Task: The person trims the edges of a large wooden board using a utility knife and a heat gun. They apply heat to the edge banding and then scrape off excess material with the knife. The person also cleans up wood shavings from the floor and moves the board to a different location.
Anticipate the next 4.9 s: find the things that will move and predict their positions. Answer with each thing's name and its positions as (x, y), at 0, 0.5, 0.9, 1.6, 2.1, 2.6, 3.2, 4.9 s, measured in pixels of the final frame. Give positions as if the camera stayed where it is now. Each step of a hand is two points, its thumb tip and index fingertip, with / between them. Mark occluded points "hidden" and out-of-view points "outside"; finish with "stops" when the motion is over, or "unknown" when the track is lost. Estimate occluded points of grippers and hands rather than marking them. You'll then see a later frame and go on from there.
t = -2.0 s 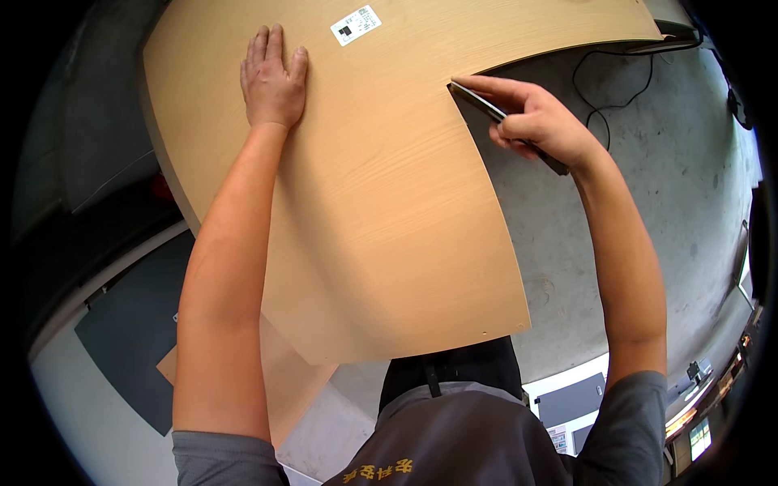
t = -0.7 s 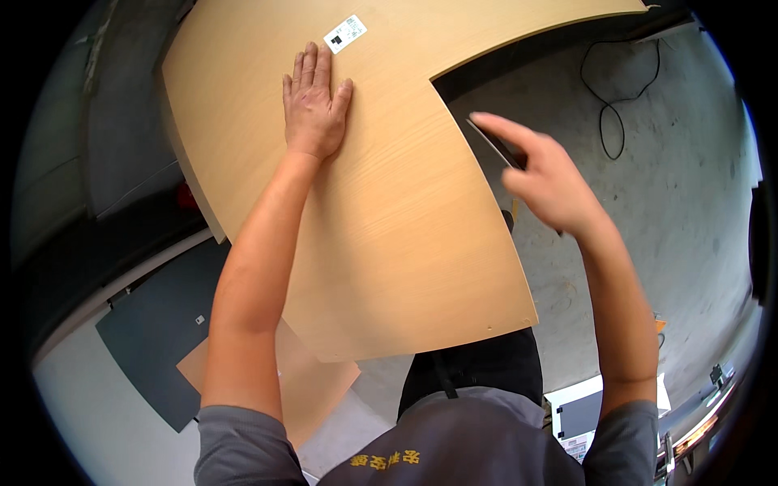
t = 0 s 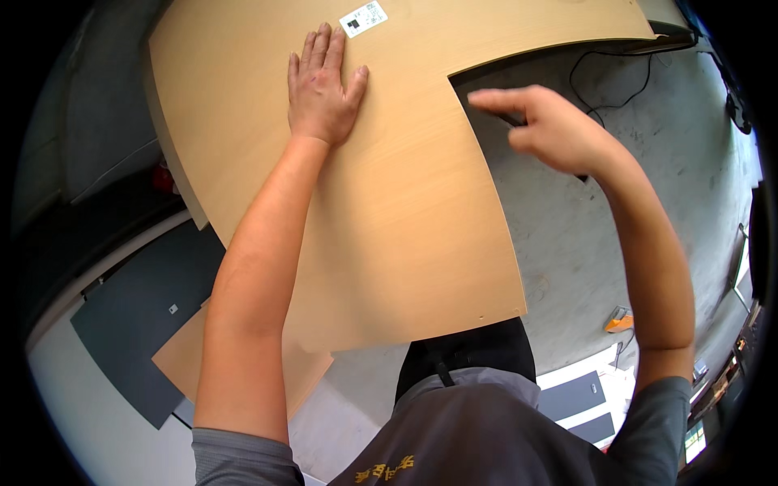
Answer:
flat metal scraper blade: (525, 131) (526, 108) (516, 115) (523, 114) (523, 102) (519, 114) (564, 376) (531, 145)
right hand: (529, 142)/(483, 109) (525, 122)/(478, 105) (507, 108)/(469, 71) (514, 109)/(477, 75) (519, 109)/(469, 75) (508, 108)/(464, 78) (557, 370)/(544, 357) (514, 143)/(474, 128)

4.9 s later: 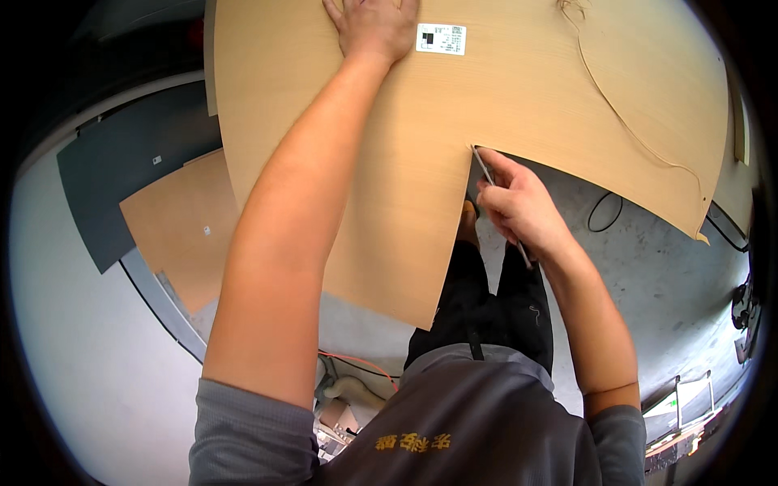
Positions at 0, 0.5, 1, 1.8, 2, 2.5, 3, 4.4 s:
flat metal scraper blade: (502, 207) (495, 209) (504, 220) (518, 219) (502, 225) (479, 214) (695, 300) (580, 268)
right hand: (486, 198)/(467, 160) (483, 192)/(471, 155) (488, 212)/(479, 165) (502, 198)/(490, 159) (492, 227)/(486, 175) (469, 211)/(461, 164) (701, 283)/(701, 264) (576, 266)/(583, 221)

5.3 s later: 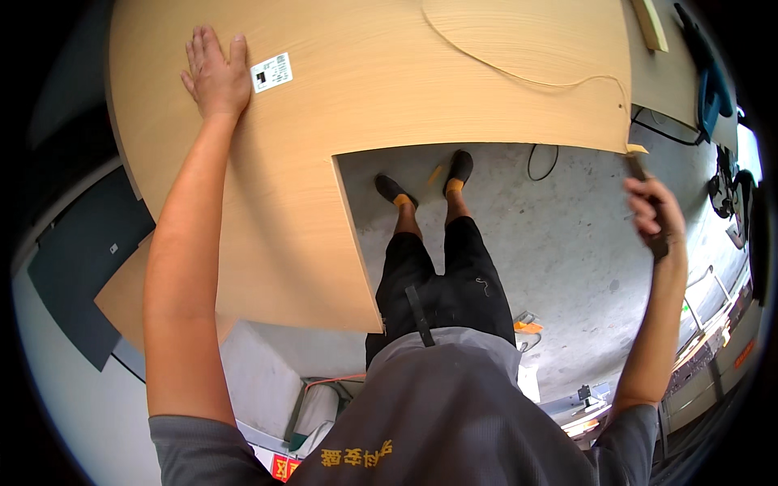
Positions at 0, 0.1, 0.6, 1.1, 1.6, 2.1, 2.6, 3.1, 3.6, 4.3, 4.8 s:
large L-shaped wooden board: (304, 79) (304, 79) (304, 79) (304, 79) (304, 79) (304, 79) (304, 79) (304, 79) (301, 32) hidden hidden
flat metal scraper blade: (648, 204) (687, 232) (576, 284) (463, 219) (455, 197) (441, 196) (624, 231) (562, 195) (654, 166) hidden hidden
left hand: (240, 36)/(204, 25) (244, 32)/(210, 21) (614, 152)/(629, 110) (302, 141)/(275, 86) (282, 140)/(250, 95) (303, 153)/(248, 93) (476, 143)/(489, 66) (380, 155)/(363, 93) (309, 293)/(318, 280) unknown
right hand: (639, 182)/(633, 172) (690, 210)/(688, 206) (584, 263)/(578, 260) (449, 220)/(437, 171) (440, 180)/(425, 138) (432, 196)/(417, 158) (625, 209)/(630, 187) (556, 184)/(532, 145) (649, 153)/(650, 144) unknown

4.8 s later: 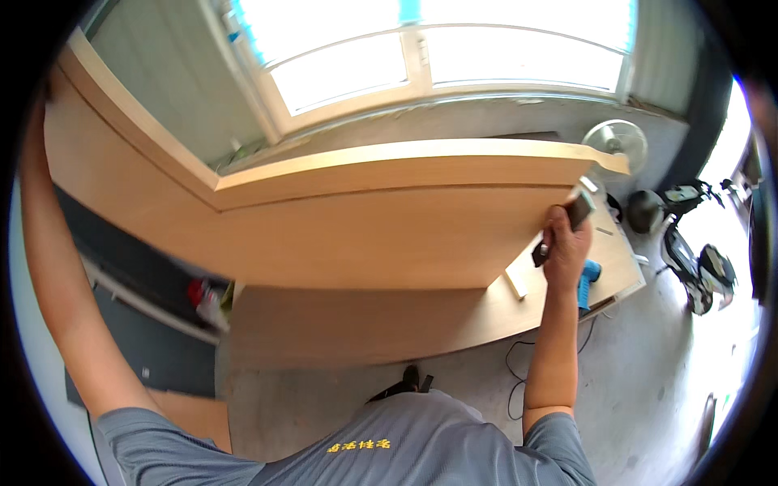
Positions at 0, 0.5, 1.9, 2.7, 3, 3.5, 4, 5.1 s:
large L-shaped wooden board: (310, 225) (274, 219) (328, 388) (308, 360) (311, 346) (331, 332) stops
flat metal scraper blade: (564, 227) (587, 269) outside outside outside outside outside (367, 470)
right hand: (557, 206)/(558, 201) (587, 251)/(593, 243) outside outside (384, 475)/(383, 479) outside/(393, 485) outside (366, 461)/(377, 454)

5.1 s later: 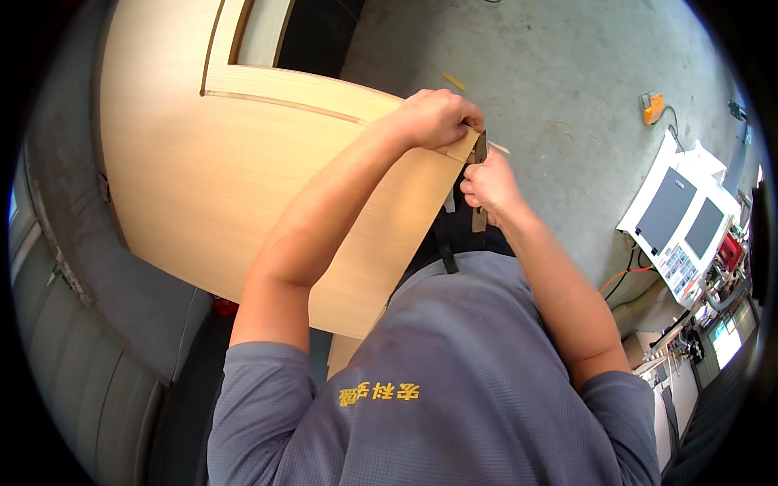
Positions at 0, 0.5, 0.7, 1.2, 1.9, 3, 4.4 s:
flat metal scraper blade: (480, 180) (487, 177) (481, 198) (449, 173) (488, 168) (460, 167) (494, 151)
left hand: (458, 128)/(472, 126) (458, 140)/(468, 124) (448, 145)/(457, 128) (435, 138)/(445, 126) (456, 127)/(457, 114) (427, 133)/(456, 129) (471, 155)/(441, 139)
right hand: (464, 173)/(460, 151) (478, 159)/(471, 156) (474, 181)/(476, 163) (439, 165)/(444, 136) (477, 170)/(483, 147) (457, 169)/(459, 140) (489, 166)/(484, 135)

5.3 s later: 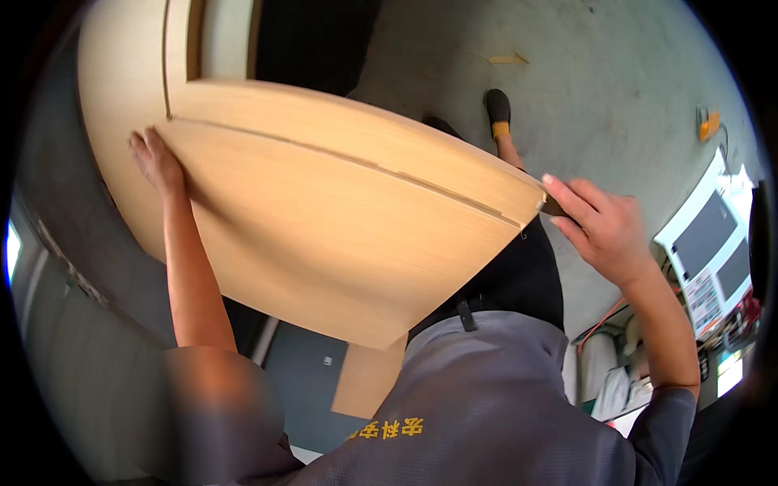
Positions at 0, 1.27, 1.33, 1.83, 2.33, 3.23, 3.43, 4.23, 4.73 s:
flat metal scraper blade: (569, 211) (521, 135) (489, 115) (303, 97) (382, 246) stops
left hand: (148, 129)/(134, 131) (145, 134)/(123, 148) (147, 131)/(124, 145) (152, 131)/(130, 142) (168, 134)/(138, 144) (207, 159)/(174, 155) (209, 157)/(174, 154) (138, 165)/(143, 166) (134, 159)/(134, 161)
right hand: (562, 224)/(548, 183) (486, 146)/(421, 116) (460, 135)/(392, 104) (304, 138)/(246, 113) (230, 81)/(192, 56) unknown

